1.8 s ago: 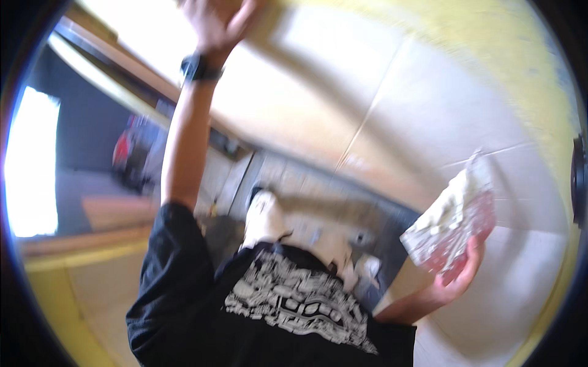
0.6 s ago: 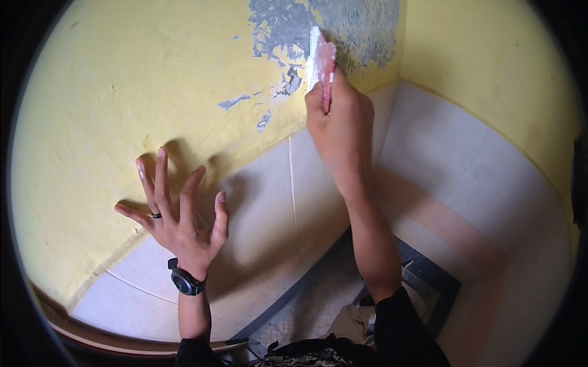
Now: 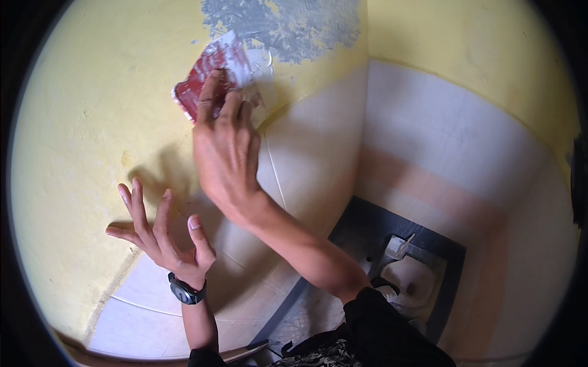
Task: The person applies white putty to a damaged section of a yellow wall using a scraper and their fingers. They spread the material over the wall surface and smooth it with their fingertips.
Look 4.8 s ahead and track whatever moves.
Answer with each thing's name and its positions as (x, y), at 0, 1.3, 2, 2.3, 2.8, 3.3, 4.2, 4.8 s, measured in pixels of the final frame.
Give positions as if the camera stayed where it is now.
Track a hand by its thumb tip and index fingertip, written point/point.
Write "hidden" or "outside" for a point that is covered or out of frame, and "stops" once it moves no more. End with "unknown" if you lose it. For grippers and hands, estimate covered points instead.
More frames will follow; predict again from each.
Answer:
red plastic putty scraper: (215, 81) (253, 106) (300, 89) (298, 77) (248, 43) (291, 11) (212, 15) (218, 43)
left hand: (187, 215)/(166, 187) (168, 214)/(147, 188) (169, 220)/(148, 193) (165, 223)/(149, 197) (163, 224)/(148, 196) (160, 223)/(146, 196) (149, 223)/(137, 197) (151, 221)/(138, 196)
right hand: (219, 124)/(229, 76) (298, 121)/(270, 104) (316, 73)/(317, 87) (312, 56)/(314, 62) (244, 6)/(244, 16) outside outside (202, 1)/(215, 8)

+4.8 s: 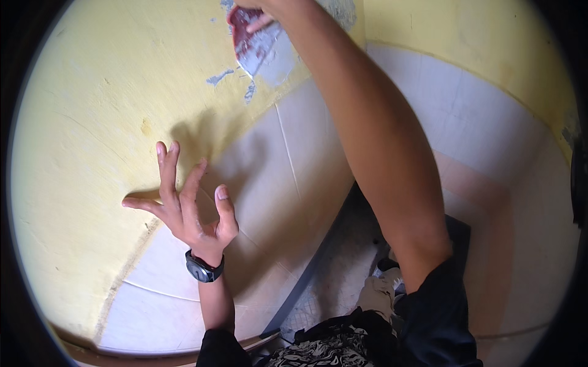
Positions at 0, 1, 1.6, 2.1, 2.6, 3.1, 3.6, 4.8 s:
red plastic putty scraper: (254, 39) (251, 20) (266, 52) (319, 40) (336, 62) (323, 193) (311, 214) (313, 194)
left hand: (211, 183)/(200, 160) (210, 186)/(199, 161) (210, 181)/(201, 157) (212, 183)/(202, 159) (234, 189)/(221, 170) (313, 225)/(316, 217) (313, 244)/(314, 234) (305, 209)/(310, 205)
right hand: (244, 1)/(250, 8) outside (263, 13)/(265, 22) (347, 34)/(336, 27) (373, 73)/(363, 59) (371, 199)/(387, 165) (316, 230)/(331, 181) (271, 61)/(277, 39)

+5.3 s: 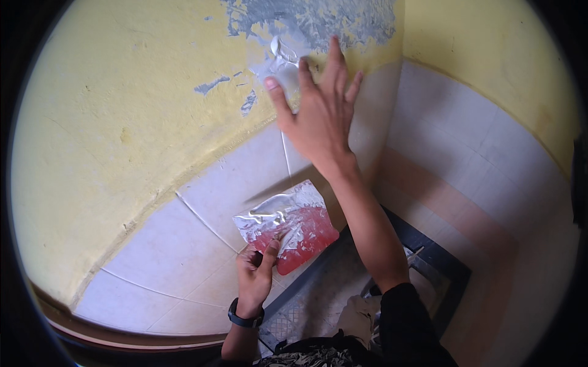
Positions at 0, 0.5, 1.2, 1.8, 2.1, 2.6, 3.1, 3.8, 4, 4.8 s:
red plastic putty scraper: (288, 225) (303, 198) (277, 58) (282, 126) (261, 82) (283, 75) (192, 98) (193, 90) (305, 61) (297, 200)
left hand: (277, 244)/(283, 239) (291, 241)/(295, 231) (178, 266)/(160, 259) (178, 263)/(162, 255) (177, 263)/(162, 255) (183, 265)/(170, 258) (185, 269)/(172, 262) (181, 261)/(170, 254) (182, 260)/(171, 252) (271, 270)/(269, 232)
right hand: (277, 89)/(311, 63) (338, 221)/(354, 191) (329, 85)/(341, 18) (329, 138)/(316, 109) (307, 108)/(290, 62) (298, 118)/(334, 64) (217, 140)/(255, 52) (218, 132)/(243, 55) (302, 89)/(369, 42) (327, 219)/(349, 182)

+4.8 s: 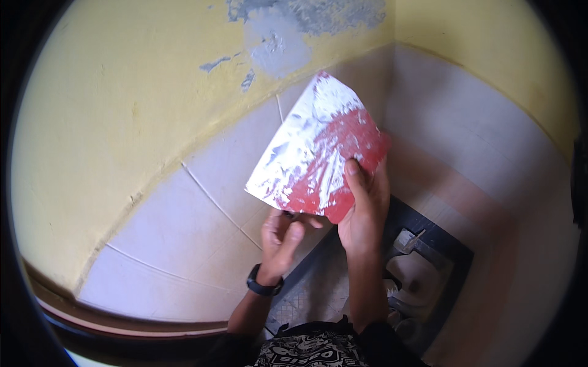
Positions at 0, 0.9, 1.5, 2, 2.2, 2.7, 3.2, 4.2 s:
red plastic putty scraper: (318, 151) (308, 214) (310, 209) (305, 201) (304, 205) (305, 203) (327, 165) (331, 54)
left hand: (293, 221)/(290, 187) (299, 245)/(303, 236) (310, 243)/(311, 229) (302, 220)/(303, 209) (300, 223)/(301, 214) (301, 223)/(301, 216) (307, 211)/(311, 200) (190, 229)/(171, 227)
right hand: (347, 164)/(364, 137) (318, 222)/(339, 175) (294, 236)/(304, 200) (326, 95)/(315, 83) (276, 57)/(292, 40) (318, 48)/(332, 32) (377, 184)/(403, 153) (368, 65)/(352, 42)

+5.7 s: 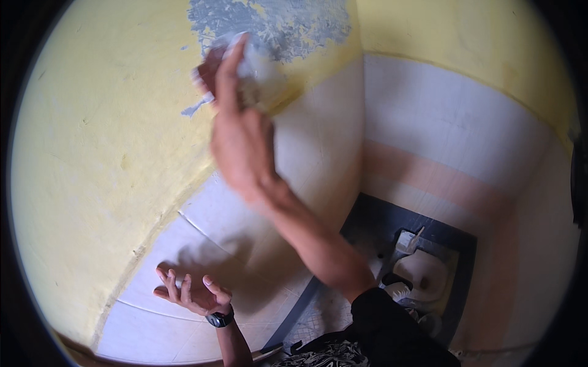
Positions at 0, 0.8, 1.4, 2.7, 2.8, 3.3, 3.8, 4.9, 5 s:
red plastic putty scraper: (219, 75) (196, 100) (205, 97) (288, 224) (284, 225) (289, 222) (276, 218) (297, 170) (297, 170)
left hand: (201, 276)/(186, 273) (200, 276)/(184, 273) (200, 277)/(185, 272) (288, 259)/(288, 245) (289, 253)/(289, 240) (276, 249)/(280, 244) (265, 244)/(269, 239) (204, 243)/(185, 242) (194, 241)/(175, 241)
right hand: (225, 106)/(248, 42) (207, 131)/(230, 53) (232, 136)/(248, 69) (288, 247)/(288, 189) (283, 244)/(278, 197) (289, 85)/(269, 62) (253, 80)/(240, 51) (321, 193)/(338, 162) (321, 193)/(338, 162)

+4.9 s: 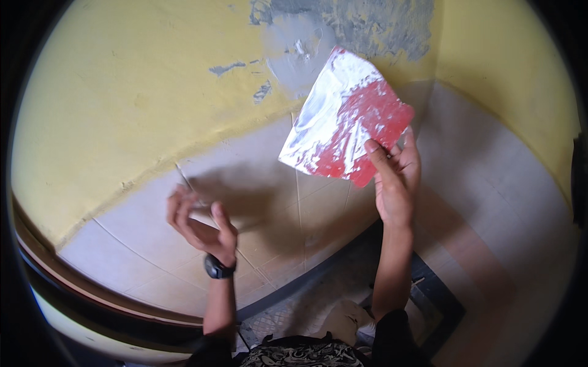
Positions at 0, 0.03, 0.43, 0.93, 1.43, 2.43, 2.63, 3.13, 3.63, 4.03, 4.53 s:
red plastic putty scraper: (345, 121) (346, 121) (320, 162) (223, 150) (232, 112) (237, 104) (274, 72) (206, 121) (227, 28) (310, 271) (324, 278)
left hand: (219, 202)/(196, 194) (208, 200)/(184, 193) (175, 227)/(129, 230) (194, 237)/(145, 240) (202, 237)/(148, 239) (198, 237)/(148, 240) (200, 237)/(149, 238) (199, 238)/(149, 239) (199, 235)/(150, 235) (340, 337)/(307, 294) (353, 313)/(347, 305)
right hand: (373, 144)/(388, 119) (373, 144)/(388, 119) (376, 166)/(378, 141) (262, 175)/(282, 99) (260, 127)/(282, 69) (269, 101)/(279, 44) (291, 64)/(292, 19) (245, 95)/(208, 60) outside (350, 247)/(344, 199) (367, 256)/(365, 216)

